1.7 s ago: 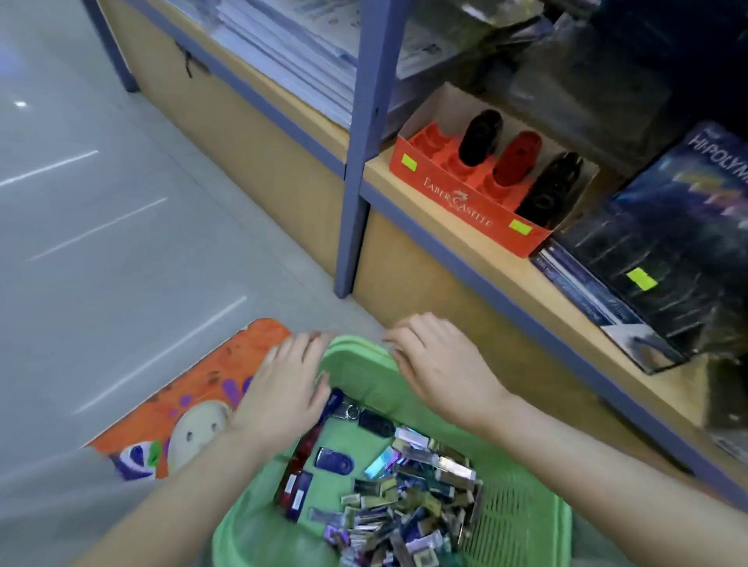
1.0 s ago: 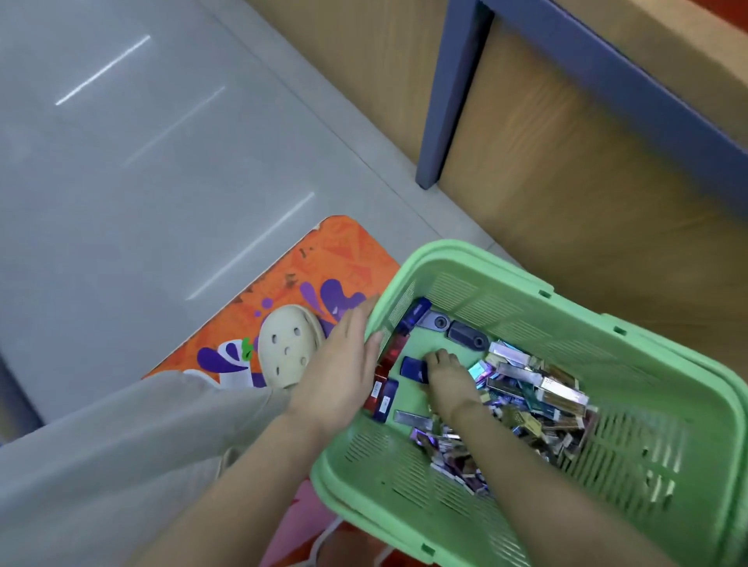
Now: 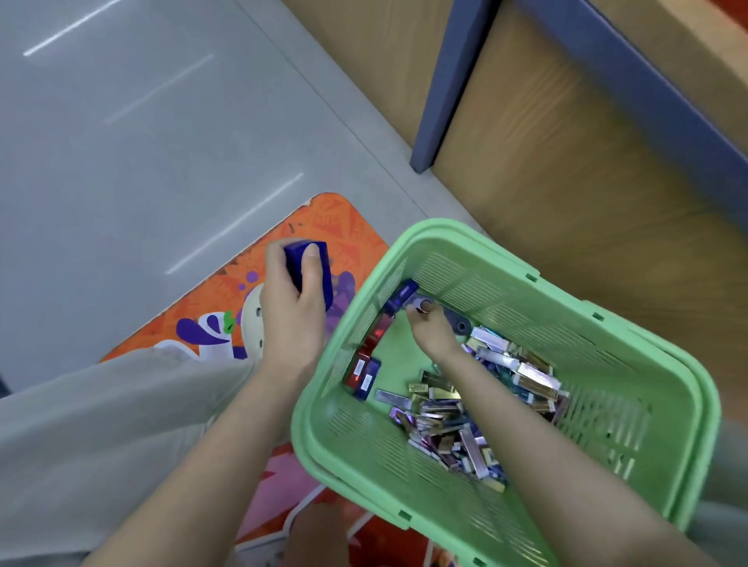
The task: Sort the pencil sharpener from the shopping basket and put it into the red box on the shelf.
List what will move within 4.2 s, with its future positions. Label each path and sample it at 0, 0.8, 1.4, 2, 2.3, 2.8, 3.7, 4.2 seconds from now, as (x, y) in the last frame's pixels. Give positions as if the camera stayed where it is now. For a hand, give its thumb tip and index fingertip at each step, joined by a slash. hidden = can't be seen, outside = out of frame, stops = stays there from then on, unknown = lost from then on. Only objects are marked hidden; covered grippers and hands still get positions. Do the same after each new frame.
blue pencil sharpener: (310, 270) (329, 304) (322, 310) (268, 283) (268, 289) (288, 309) hidden hidden
blue pencil sharpener: (401, 296) (407, 335) (360, 338) (308, 306) (310, 315) (325, 341) (603, 154) outside
blue pencil sharpener: (367, 378) (367, 378) (367, 378) (365, 379) (364, 381) (406, 359) outside outside
left hand: (307, 244)/(314, 248) (356, 297)/(343, 279) (378, 312)/(339, 273) (328, 279)/(286, 260) (332, 288)/(284, 265) (350, 310)/(309, 288) outside outside
right hand: (406, 305)/(406, 311) (393, 345)/(417, 319) (348, 373)/(354, 318) (353, 377)/(366, 374) (355, 380)/(368, 381) (404, 351)/(400, 349) outside outside

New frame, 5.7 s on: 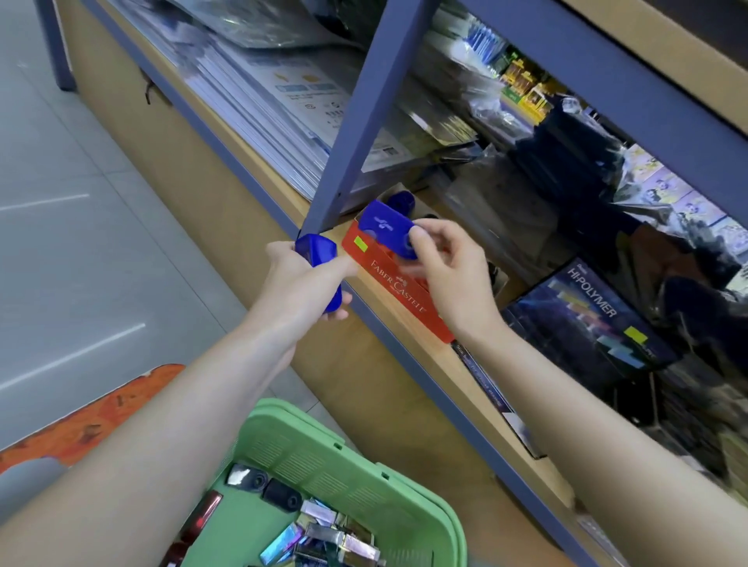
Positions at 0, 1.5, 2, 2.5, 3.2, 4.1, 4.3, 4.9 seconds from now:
blue pencil sharpener: (320, 267) (325, 267) (419, 287) (395, 220) (372, 219) (382, 209) hidden hidden
blue pencil sharpener: (388, 229) (367, 219) (385, 214) (385, 214) (385, 214) (385, 214) hidden hidden
left hand: (353, 259)/(318, 248) (328, 249)/(328, 217) (371, 260)/(374, 247) (354, 238)/(362, 230) (334, 236)/(353, 223) (221, 446)/(229, 412) (210, 455)/(222, 421) (196, 462)/(212, 429)
right hand: (414, 228)/(408, 220) (381, 232)/(355, 195) (423, 282)/(434, 254) (398, 212)/(408, 192) (362, 221)/(369, 194) (270, 482)/(269, 462) (225, 507)/(237, 489) (204, 510)/(204, 515)

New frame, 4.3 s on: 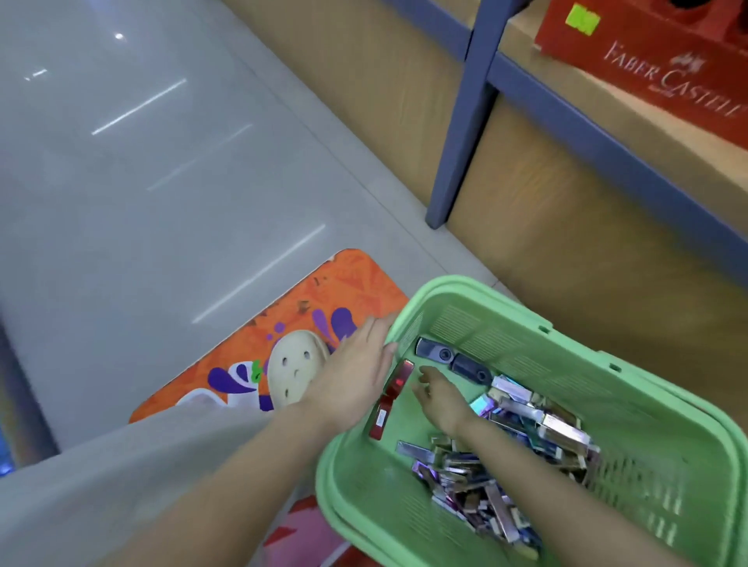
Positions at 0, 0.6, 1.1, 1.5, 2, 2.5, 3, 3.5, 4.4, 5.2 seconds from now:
red pencil sharpener: (400, 379) (394, 379) (407, 369) (344, 341) (324, 346) (346, 371) (380, 377) (364, 358) (369, 376) (670, 400)
red pencil sharpener: (381, 419) (381, 419) (381, 419) (381, 419) (372, 425) (387, 405) (404, 385) (383, 363) (394, 380) outside
black pencil sharpener: (471, 369) (471, 369) (471, 369) (471, 369) (471, 369) (469, 372) (467, 374) (465, 376) (431, 361) outside
left hand: (397, 340)/(402, 308) (385, 345)/(393, 316) (416, 343)/(412, 333) (356, 318)/(347, 314) (341, 333)/(333, 330) (365, 335)/(366, 340) (399, 342)/(403, 344) (405, 343)/(379, 329) (406, 349)/(387, 336) (695, 312)/(603, 248)
right hand: (413, 384)/(421, 370) (395, 384)/(396, 388) (396, 372)/(397, 342) (418, 374)/(422, 364) (367, 415)/(372, 418) (405, 394)/(396, 370) (416, 361)/(413, 340) (465, 388)/(471, 368) (416, 389)/(439, 355) outside

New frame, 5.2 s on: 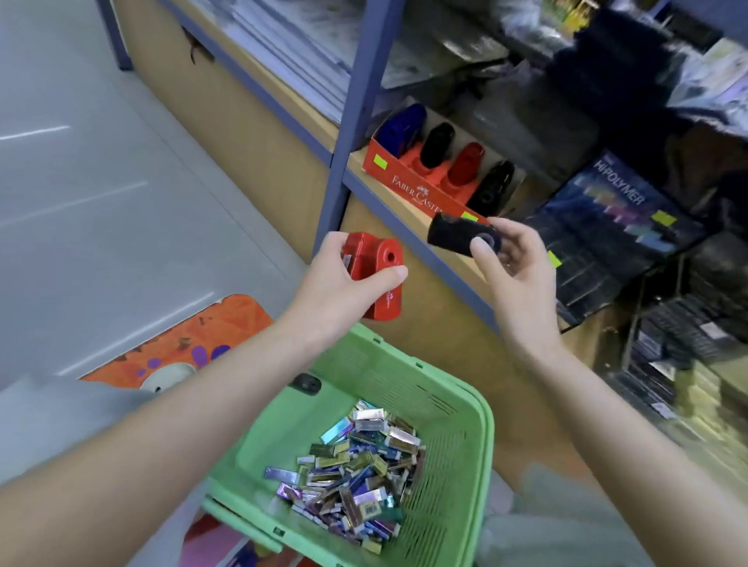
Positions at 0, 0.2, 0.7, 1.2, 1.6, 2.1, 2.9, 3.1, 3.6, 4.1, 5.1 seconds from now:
red pencil sharpener: (359, 257) (364, 217) (348, 168) (357, 163) (357, 168) (389, 201) (391, 177) (393, 179) (401, 204) (478, 198) (461, 171)
red pencil sharpener: (386, 278) (388, 238) (369, 172) (379, 165) (383, 161) (429, 174) (466, 151) (466, 153) (472, 130) stops
black pencil sharpener: (463, 236) (471, 171) (441, 141) (436, 146) (431, 138) (437, 131) stops
left hand: (407, 262)/(377, 238) (416, 225)/(383, 200) (396, 161)/(363, 146) (402, 156)/(368, 139) (401, 148)/(369, 150) (399, 163)/(392, 178) (399, 174)/(385, 168) (400, 175)/(388, 163) (420, 193)/(409, 171) (440, 220)/(448, 196) (421, 193)/(440, 159)
right hand: (475, 241)/(485, 219) (481, 167)/(499, 147) (447, 135)/(449, 109) (437, 139)/(434, 115) (435, 123)/(431, 101) (419, 206)/(423, 153) (466, 155)/(481, 136) (463, 161)/(474, 142) (412, 216)/(407, 147) (485, 194)/(496, 177) (458, 165)/(460, 147)

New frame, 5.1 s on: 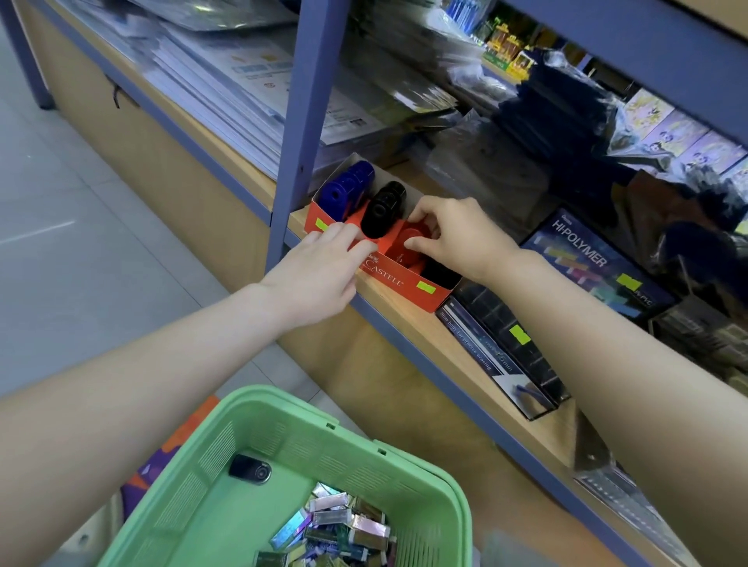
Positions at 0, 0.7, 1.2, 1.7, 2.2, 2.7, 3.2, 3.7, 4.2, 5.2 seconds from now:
black pencil sharpener: (249, 470) (249, 470) (248, 459) (242, 477) (248, 459) (220, 501) (216, 505) (242, 492) (283, 458) (395, 316)
shiny blue eraser: hidden hidden hidden hidden hidden hidden hidden (306, 503) (355, 535) (562, 248)
shiny copper eraser: hidden hidden hidden hidden hidden hidden hidden hidden (427, 514) (577, 257)
left hand: (364, 271)/(384, 234) (250, 391)/(254, 365) (217, 431)/(224, 391) (209, 429)/(219, 396) (254, 451)/(243, 438) (239, 464)/(241, 477) (236, 470)/(239, 478) (279, 489)/(264, 487) (337, 452)/(318, 445) (415, 326)/(397, 309)
right hand: (403, 240)/(405, 219) (336, 397)/(330, 388) (263, 477)/(256, 441) (241, 507)/(256, 477) (243, 488)/(257, 452) outside/(305, 553) outside/(312, 560) (312, 506)/(308, 509) (375, 504)/(371, 497) (555, 241)/(566, 244)

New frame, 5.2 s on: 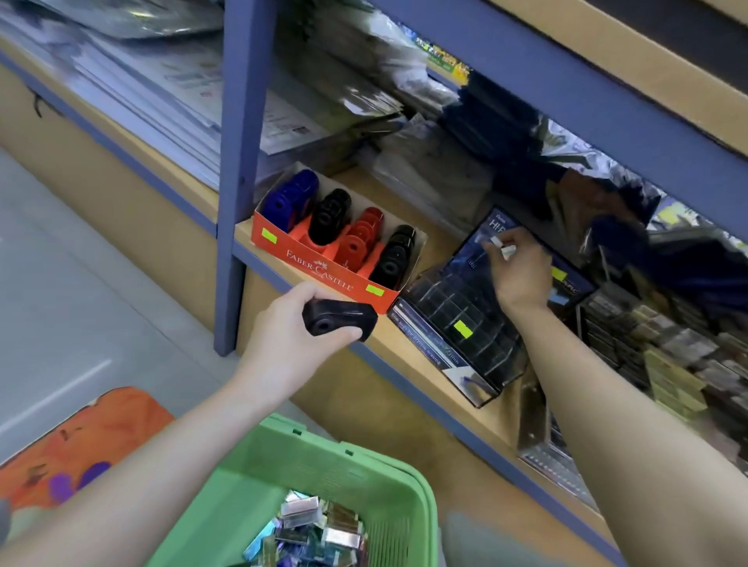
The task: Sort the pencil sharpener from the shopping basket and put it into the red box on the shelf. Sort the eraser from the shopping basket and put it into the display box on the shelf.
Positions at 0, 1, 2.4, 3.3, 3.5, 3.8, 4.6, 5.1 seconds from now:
black pencil sharpener: (340, 319) (340, 284) (315, 220) (331, 229) stops
shiny blue eraser: (493, 244) (476, 240) hidden (493, 277) stops
shiny copper eraser: (508, 251) hidden (350, 212) (495, 322) (521, 317) (522, 284) (474, 284) (494, 291)
Hi-Polymer eraser display box: (485, 310) (485, 310) (485, 310) (485, 296) (493, 304) (506, 322) (530, 323) (530, 323)
left hand: (360, 326)/(341, 313) (343, 287)/(335, 265) (276, 221)/(303, 185) (412, 334)/(440, 307) (427, 350)/(453, 315) (459, 389)/(479, 361) (440, 353)/(469, 312) (404, 379)/(409, 350)
right hand: (488, 238)/(499, 240) (458, 240)/(472, 227) (315, 221)/(328, 204) (491, 305)/(485, 297) (524, 301)/(529, 296) (529, 271)/(536, 270) (471, 280)/(476, 268) (466, 340)/(461, 315)

